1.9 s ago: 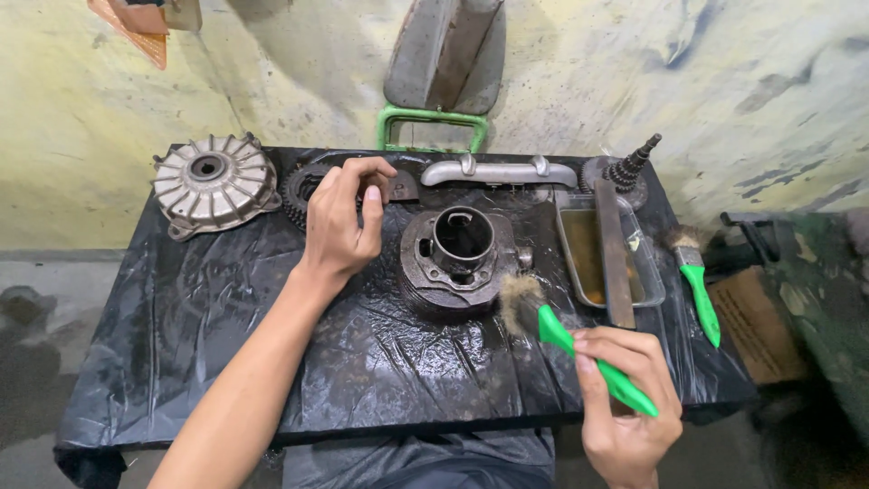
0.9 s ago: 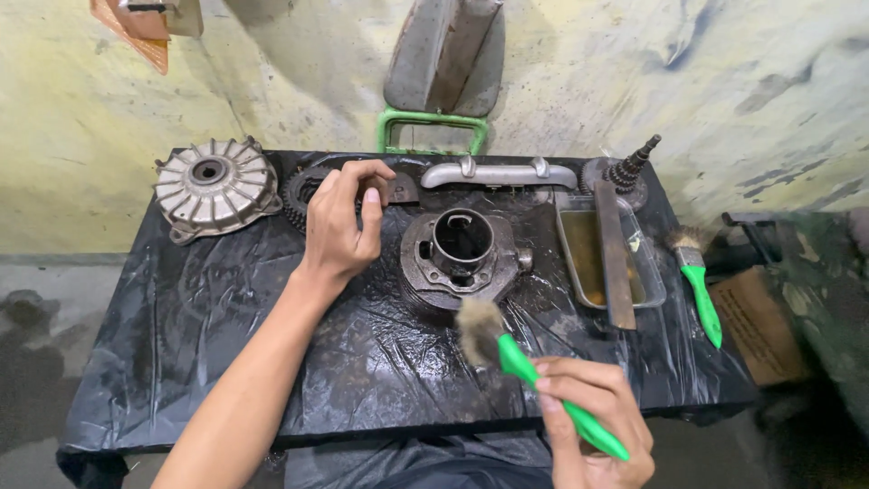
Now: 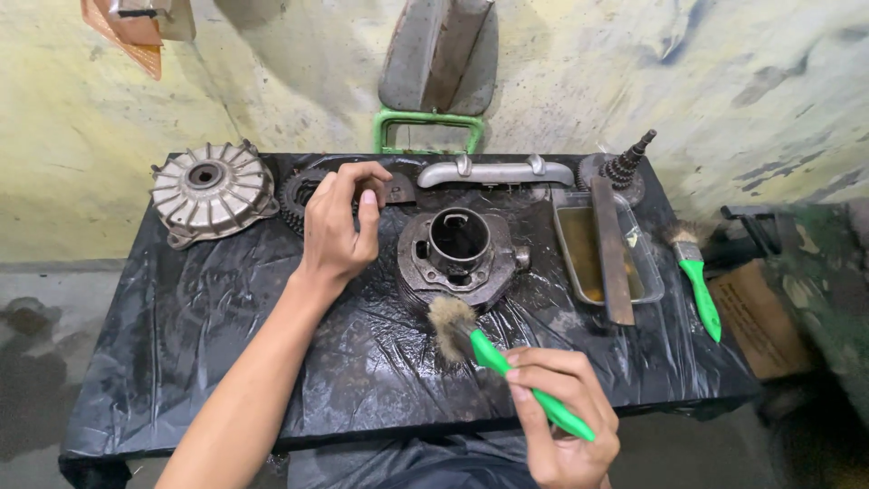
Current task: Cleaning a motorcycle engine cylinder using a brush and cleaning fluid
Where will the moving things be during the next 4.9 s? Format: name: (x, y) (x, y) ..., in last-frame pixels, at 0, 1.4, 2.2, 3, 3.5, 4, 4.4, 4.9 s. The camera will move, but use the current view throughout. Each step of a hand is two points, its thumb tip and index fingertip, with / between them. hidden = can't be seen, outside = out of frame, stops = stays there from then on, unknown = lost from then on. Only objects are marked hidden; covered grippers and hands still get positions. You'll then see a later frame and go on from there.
green-handled paintbrush: (498, 361) (537, 353) (561, 338) (563, 334) (486, 364) (533, 351) (528, 354) (485, 361)
right hand: (519, 384)/(510, 377) (550, 372)/(544, 368) (584, 354)/(576, 351) (588, 350)/(579, 344) (503, 388)/(496, 382) (546, 373)/(540, 366) (556, 369)/(547, 366) (507, 382)/(498, 376)

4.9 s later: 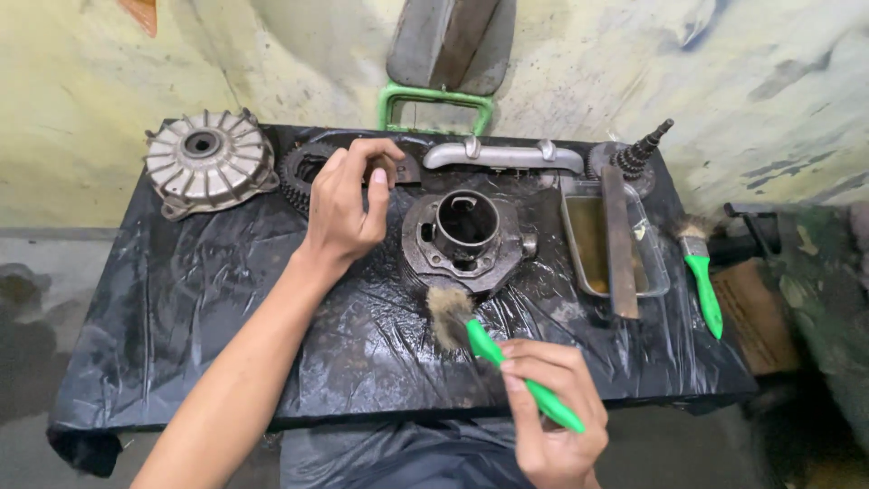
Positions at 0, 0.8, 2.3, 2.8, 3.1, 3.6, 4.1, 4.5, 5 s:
green-handled paintbrush: (492, 350) (534, 347) (552, 338) (560, 334) (465, 352) (471, 348) (577, 322) (607, 295) (608, 277)
right hand: (514, 373)/(505, 366) (560, 367)/(552, 361) (569, 356)/(565, 349) (583, 354)/(577, 345) (478, 386)/(472, 376) (497, 374)/(499, 363) (625, 319)/(645, 324) (663, 288)/(682, 300) (651, 280)/(680, 288)

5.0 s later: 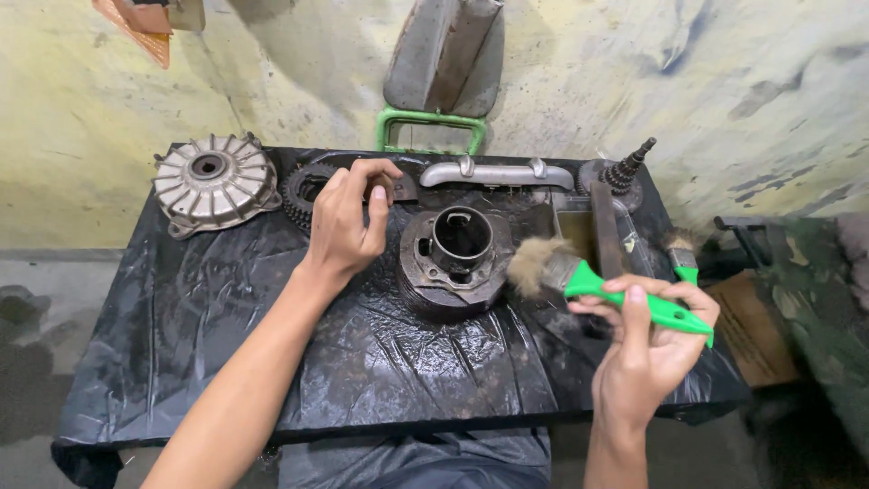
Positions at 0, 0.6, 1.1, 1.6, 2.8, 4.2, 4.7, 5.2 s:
green-handled paintbrush: (597, 287) (579, 233) (535, 191) (531, 156) (538, 178) (533, 165) (537, 181) (460, 184)
left hand: (381, 189)/(395, 175) (376, 185)/(396, 174) (379, 184)/(395, 174) (380, 188)/(394, 174) (378, 184)/(396, 176) (383, 187)/(402, 178) (384, 189)/(402, 179) (357, 176)/(373, 162)
right hand: (638, 289)/(665, 296) (612, 210)/(639, 201) (529, 162)/(515, 150) (532, 129)/(535, 115) (537, 146)/(529, 127) (534, 140)/(527, 120) (531, 158)/(520, 135) (461, 179)/(462, 164)

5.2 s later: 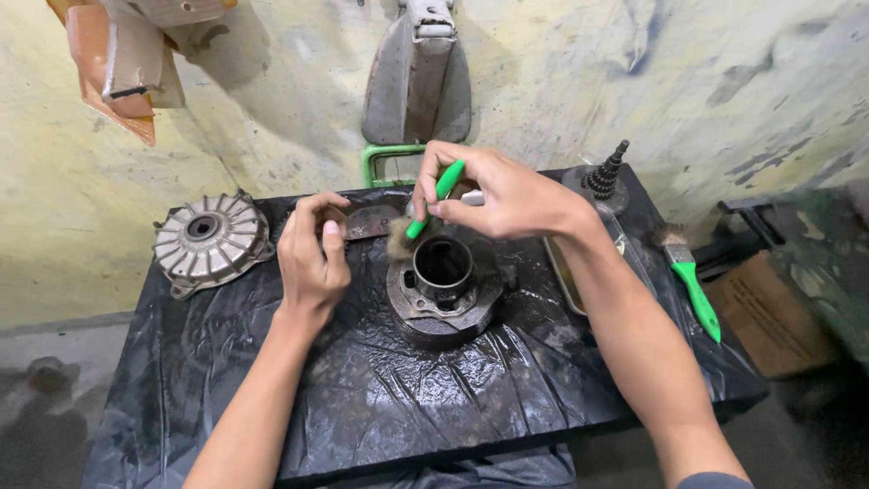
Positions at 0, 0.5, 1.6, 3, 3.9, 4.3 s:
green-handled paintbrush: (422, 217) (418, 268) (496, 233) (404, 228) (511, 226) (513, 189)
right hand: (422, 212)/(421, 198) (433, 270)/(425, 259) (477, 208)/(477, 210) (402, 210)/(397, 195) (506, 197)/(493, 199) (495, 146)/(503, 156)

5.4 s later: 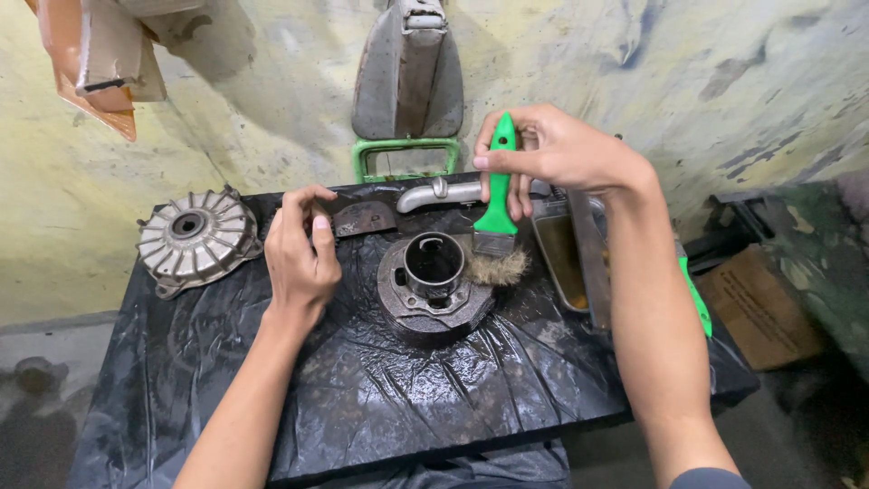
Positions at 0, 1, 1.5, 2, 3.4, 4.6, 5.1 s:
green-handled paintbrush: (497, 208) (501, 201) (497, 214) (486, 181) (491, 195) (487, 192) (489, 186)
right hand: (475, 162)/(474, 163) (481, 158)/(478, 154) (474, 170)/(470, 164) (472, 130)/(475, 130) (476, 151)/(481, 154) (471, 139)/(480, 144) (475, 136)/(485, 139)

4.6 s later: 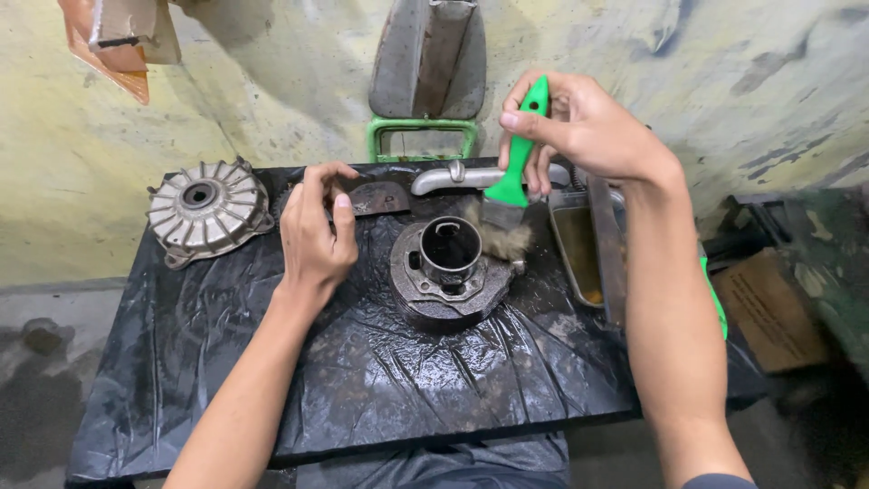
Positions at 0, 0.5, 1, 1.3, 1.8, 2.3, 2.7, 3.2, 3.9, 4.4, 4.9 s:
green-handled paintbrush: (513, 177) (515, 171) (521, 201) (518, 179) (426, 193) (470, 264) (529, 201) (534, 202) (516, 168) (519, 194) (516, 179)
left hand: (343, 195)/(350, 178) (342, 194)/(350, 178) (343, 195)/(350, 178) (341, 195)/(350, 178) (330, 188)/(338, 172) (325, 189)/(334, 169) (331, 189)/(337, 171) stops
right hand: (501, 120)/(509, 125) (506, 117)/(516, 120) (501, 149)/(507, 150) (505, 130)/(510, 130) (426, 157)/(432, 165) (465, 236)/(481, 248) (522, 140)/(538, 153) (535, 164)/(536, 159) (506, 123)/(515, 117) (502, 151)/(508, 148) (495, 130)/(507, 127)

